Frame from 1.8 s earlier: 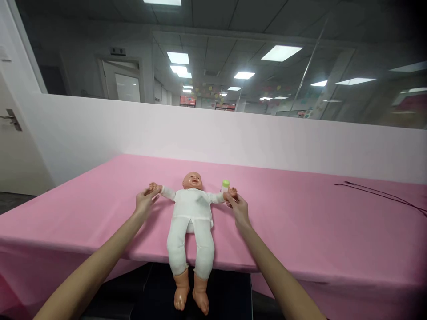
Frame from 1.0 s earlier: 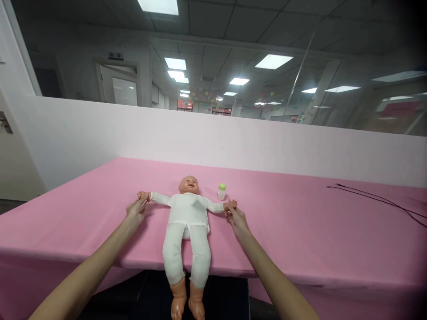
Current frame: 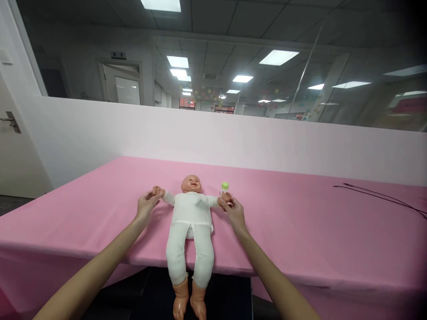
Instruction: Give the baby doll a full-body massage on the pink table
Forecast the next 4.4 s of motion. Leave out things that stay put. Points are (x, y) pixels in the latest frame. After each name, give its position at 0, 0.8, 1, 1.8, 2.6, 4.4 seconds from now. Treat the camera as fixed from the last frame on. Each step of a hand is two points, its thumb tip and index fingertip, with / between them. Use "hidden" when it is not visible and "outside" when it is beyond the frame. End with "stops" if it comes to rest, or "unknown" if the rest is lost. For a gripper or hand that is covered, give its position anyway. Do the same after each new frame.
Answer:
left hand: (167, 194)/(165, 191) (157, 192)/(153, 196) (172, 199)/(170, 197) (158, 193)/(155, 196) (151, 196)/(148, 198) (201, 192)/(215, 187)
right hand: (219, 200)/(221, 200) (229, 199)/(231, 204) (215, 202)/(215, 200) (228, 200)/(229, 203) (236, 203)/(236, 209) (194, 202)/(195, 180)

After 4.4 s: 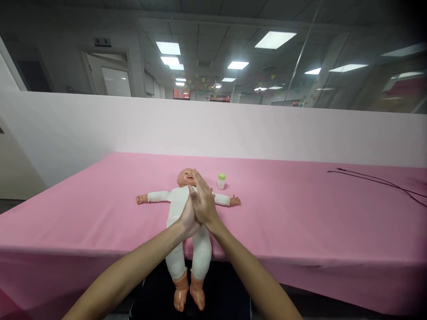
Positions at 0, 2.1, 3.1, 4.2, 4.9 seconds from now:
left hand: (195, 184)/(210, 178) (151, 192)/(145, 193) (168, 174)/(165, 179) (171, 178)/(168, 180) (162, 215)/(167, 214)
right hand: (188, 195)/(189, 172) (224, 194)/(229, 197) (207, 179)/(206, 182) (206, 180)/(206, 181) (213, 218)/(208, 212)

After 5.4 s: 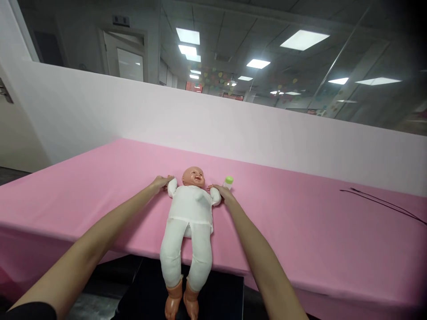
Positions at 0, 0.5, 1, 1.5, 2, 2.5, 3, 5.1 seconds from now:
baby doll in white outfit: (189, 220) (189, 219) (190, 219) (189, 219) (189, 220) (190, 219) (188, 220) (191, 228)
left hand: (179, 176)/(172, 182) (163, 211)/(169, 208) (179, 175)/(171, 181) (163, 207)/(170, 202) (177, 176)/(173, 180) (158, 179)/(150, 182) unknown
right hand: (209, 182)/(209, 186) (221, 223)/(214, 216) (212, 182)/(211, 185) (220, 218)/(214, 210) (215, 182)/(212, 185) (234, 192)/(237, 198) (238, 200)/(242, 206) (180, 292)/(198, 239)

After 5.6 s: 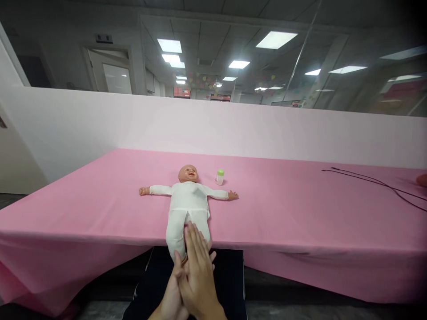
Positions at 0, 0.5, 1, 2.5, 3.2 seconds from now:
left hand: (176, 248)/(202, 236) (177, 221)/(186, 207) (193, 195)/(189, 187) (195, 206)/(189, 194) (188, 211)/(182, 198)
right hand: (177, 262)/(190, 227) (184, 233)/(187, 208) (190, 197)/(190, 186) (191, 206)/(191, 196) (197, 205)/(198, 196)

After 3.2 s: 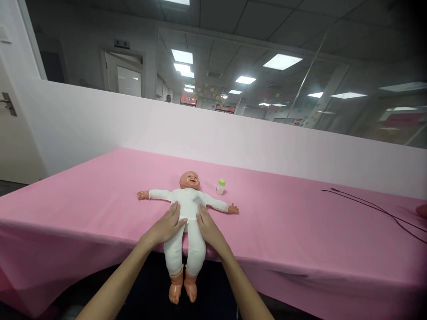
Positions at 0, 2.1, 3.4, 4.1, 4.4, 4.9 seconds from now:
left hand: (187, 217)/(182, 204) (171, 293)/(180, 282) (158, 271)/(163, 263) (181, 198)/(183, 198) (157, 249)/(158, 247) (171, 206)/(172, 205)
right hand: (196, 212)/(198, 203) (227, 200)/(230, 206) (227, 190)/(231, 198) (198, 196)/(199, 199) (227, 185)/(231, 192) (204, 190)/(206, 192)

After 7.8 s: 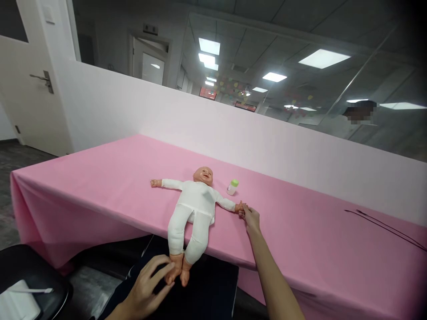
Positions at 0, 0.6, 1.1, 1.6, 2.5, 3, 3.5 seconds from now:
left hand: (166, 278)/(174, 265) (189, 279)/(195, 279) (191, 250)/(194, 250) unknown
right hand: (240, 201)/(241, 208) (217, 239)/(214, 249) (211, 273)/(207, 265) (232, 295)/(227, 262) (209, 204)/(209, 197) (214, 287)/(215, 267) (213, 215)/(214, 204)

